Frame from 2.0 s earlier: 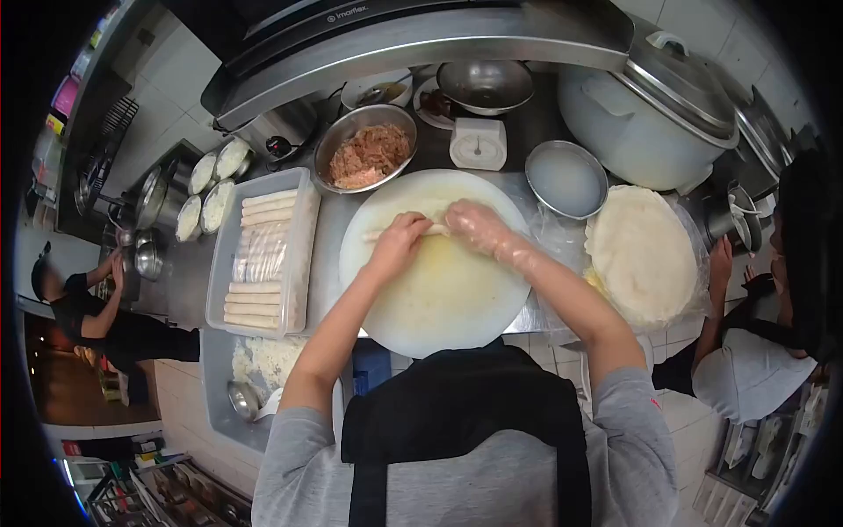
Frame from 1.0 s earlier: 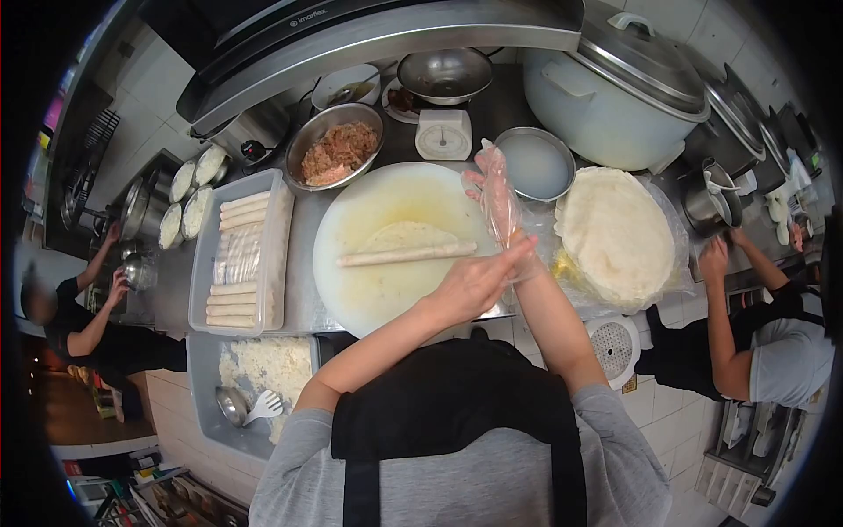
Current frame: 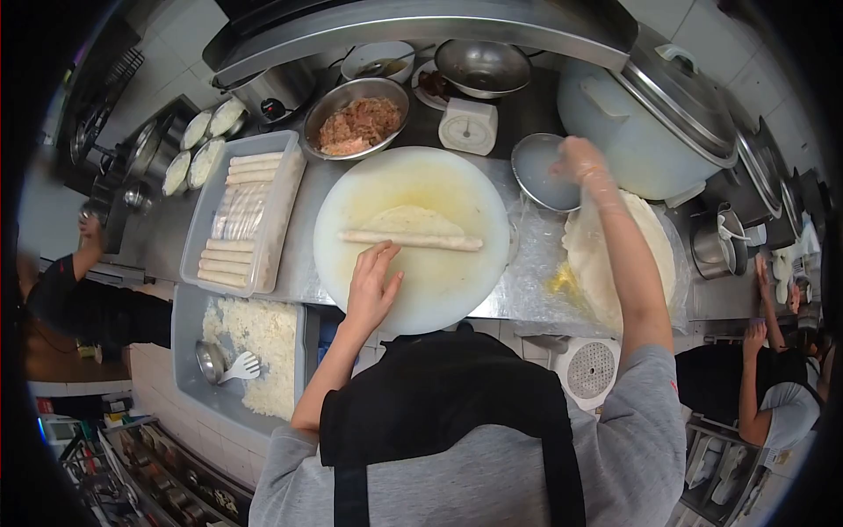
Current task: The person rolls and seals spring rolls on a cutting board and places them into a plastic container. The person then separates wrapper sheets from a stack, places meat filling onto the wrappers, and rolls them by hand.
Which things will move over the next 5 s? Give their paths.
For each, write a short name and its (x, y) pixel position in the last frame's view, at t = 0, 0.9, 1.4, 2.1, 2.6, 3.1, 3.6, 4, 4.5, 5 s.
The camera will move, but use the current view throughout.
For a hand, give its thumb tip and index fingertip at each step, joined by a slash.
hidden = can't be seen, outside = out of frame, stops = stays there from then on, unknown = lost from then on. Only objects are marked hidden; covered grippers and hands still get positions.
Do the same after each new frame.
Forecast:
spring roll: (411, 240) (399, 241) (403, 241) (407, 241) (396, 238) (400, 239) (403, 241) (406, 242) (388, 241) (390, 240)
left hand: (398, 276)/(395, 248) (417, 287)/(405, 244) stops
right hand: (556, 171)/(566, 159) (423, 220)/(439, 209) (442, 220)/(451, 202) (547, 175)/(564, 169) (393, 220)/(407, 205) (418, 224)/(427, 199) (496, 175)/(514, 165) (537, 170)/(553, 164) (376, 230)/(385, 212) (386, 218)/(399, 199)

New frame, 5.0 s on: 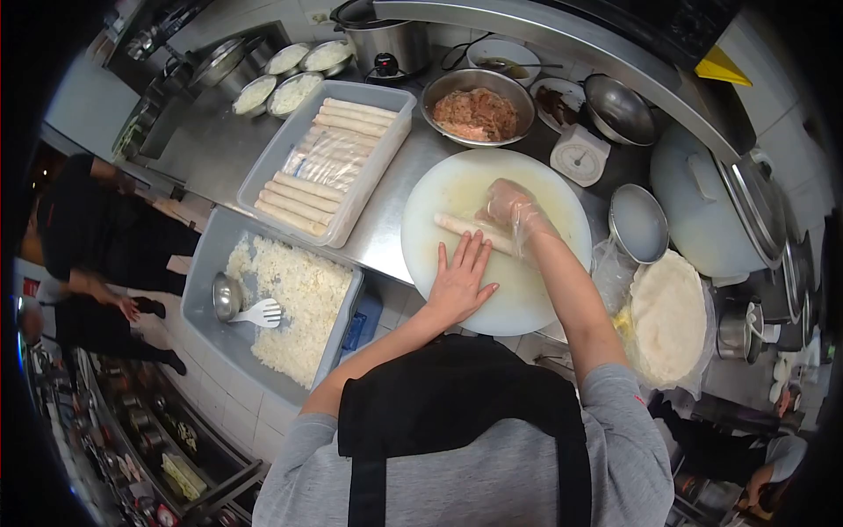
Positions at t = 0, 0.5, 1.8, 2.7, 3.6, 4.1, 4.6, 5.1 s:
spring roll: (490, 237) (503, 242) (517, 211) (524, 185) (554, 233) (544, 264) (547, 261) (578, 258)
left hand: (494, 285)/(487, 240) (508, 296)/(514, 252) (537, 220)/(533, 189) (543, 206)/(541, 169) (597, 193)/(593, 189) (594, 226)/(604, 228) (602, 220)/(593, 222) (614, 245)/(615, 241)
right hand: (482, 214)/(497, 199) (533, 240)/(547, 227) (590, 298)/(596, 308) (586, 222)/(608, 200) (596, 228)/(617, 196) (577, 225)/(583, 207) (571, 251)/(586, 215) (627, 254)/(610, 223)

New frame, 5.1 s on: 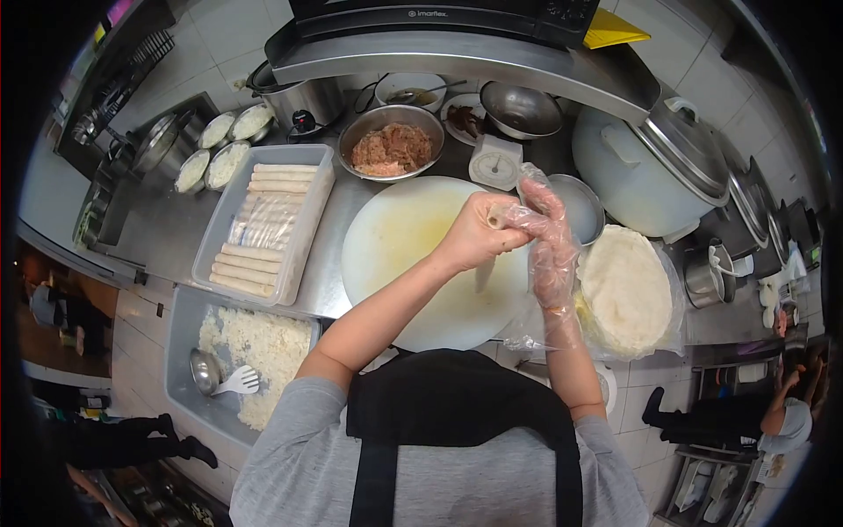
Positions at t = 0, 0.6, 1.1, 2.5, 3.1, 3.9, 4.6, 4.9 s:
spring roll: (489, 261) (493, 238) (490, 221) (492, 276) (502, 274) (483, 270) (504, 271) (511, 274)
left hand: (526, 238)/(526, 235) (531, 224)/(520, 168) (519, 228)/(504, 228) (548, 261)/(554, 256) (538, 246)/(527, 249) (540, 250)/(535, 251) (546, 256)/(549, 251) (552, 256)/(556, 254)
right hand: (530, 243)/(511, 220) (478, 261)/(465, 258) (510, 264)/(522, 221) (518, 261)/(519, 235) (499, 278)/(487, 273) (530, 254)/(525, 226) (550, 269)/(536, 239) (548, 263)/(540, 230)

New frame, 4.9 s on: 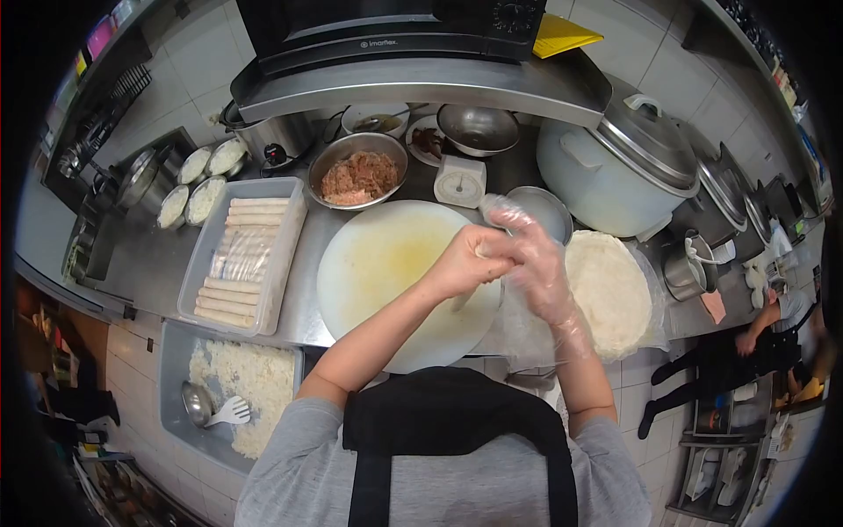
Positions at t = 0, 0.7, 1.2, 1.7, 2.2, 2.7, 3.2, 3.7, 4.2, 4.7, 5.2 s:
spring roll: (468, 290) (449, 295) (404, 244) (419, 251) (414, 288) (444, 292) (440, 252) (440, 265) (442, 313) (444, 325) (373, 336)
left hand: (509, 269)/(513, 266) (450, 313)/(467, 303) (442, 235)/(446, 227) (450, 247)/(456, 243) (473, 256)/(473, 257) (470, 249)/(481, 247) (473, 251)/(472, 244) (474, 262)/(475, 262) (483, 271)/(489, 264) (477, 275)/(483, 261) (416, 278)/(418, 269)
right hand: (499, 276)/(490, 245) (474, 242)/(458, 236) (457, 268)/(445, 240) (427, 261)/(425, 233) (438, 261)/(444, 232) (467, 283)/(435, 300) (460, 282)/(458, 253) (487, 274)/(463, 250) (470, 285)/(464, 264) (471, 301)/(450, 274) (385, 297)/(381, 271)

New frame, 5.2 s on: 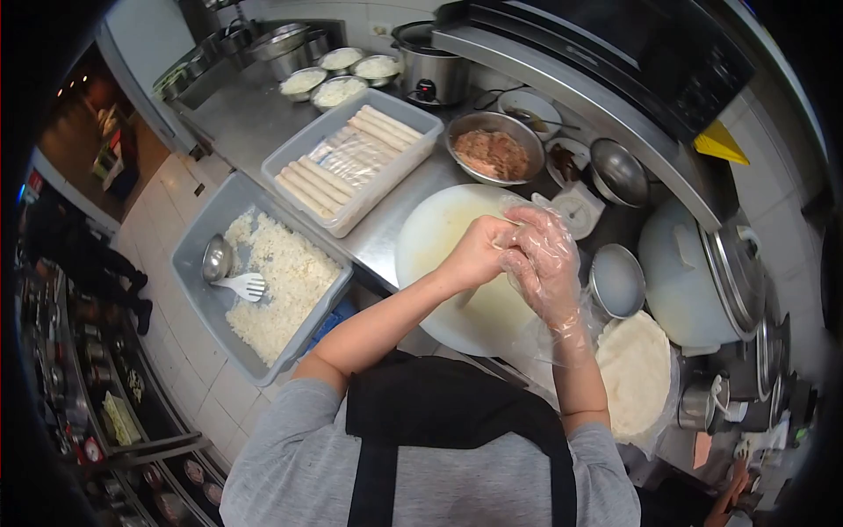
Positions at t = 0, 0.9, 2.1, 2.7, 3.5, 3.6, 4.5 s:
spring roll: (473, 286) (334, 140) (338, 167) stops
round wrapper sheet: (634, 374) (634, 374) (634, 374) (634, 374) (636, 385) (642, 389) (486, 289)
left hand: (524, 262)/(530, 255) (229, 200)/(245, 188) (284, 184)/(292, 170) (582, 362)/(591, 359) (635, 367)/(633, 361) (653, 369)/(653, 362) (454, 229)/(452, 228)
right hand: (498, 260)/(508, 237) (337, 147)/(340, 137) (361, 154)/(369, 152) (602, 402)/(627, 385) (584, 391)/(609, 376) (588, 380)/(619, 369) (631, 361)/(650, 354)

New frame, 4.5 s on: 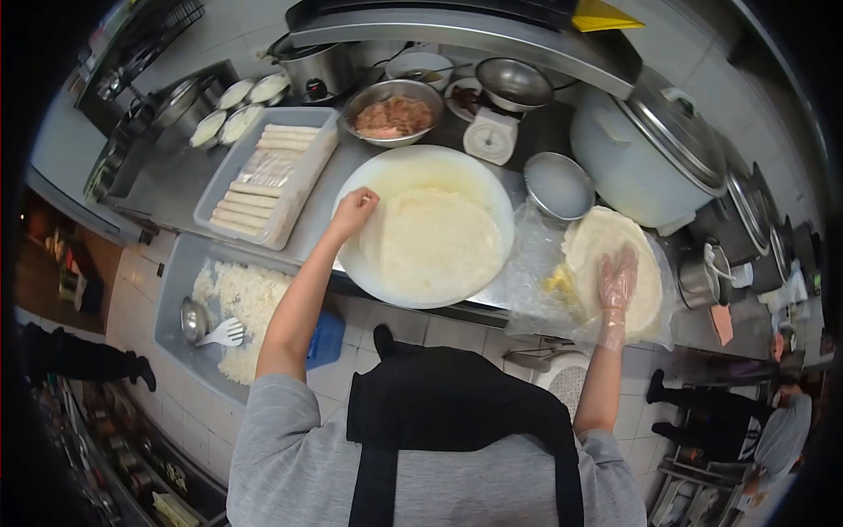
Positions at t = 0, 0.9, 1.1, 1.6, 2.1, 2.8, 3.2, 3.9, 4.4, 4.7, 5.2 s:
round wrapper sheet: (432, 242) (401, 186) (419, 204) (423, 220) stops
left hand: (377, 199)/(376, 199) (343, 193)/(344, 182) (371, 235)/(373, 222) (347, 219)/(349, 207) (361, 133)/(347, 127) stops
right hand: (604, 257)/(622, 244) (460, 173)/(465, 181) (480, 213)/(483, 218) (482, 178)/(492, 175) (374, 101)/(381, 98) (358, 120)/(363, 122) (383, 128)/(378, 135) (381, 128)/(392, 117) (369, 125)/(385, 110) (393, 121)/(391, 111) (397, 126)/(400, 121)

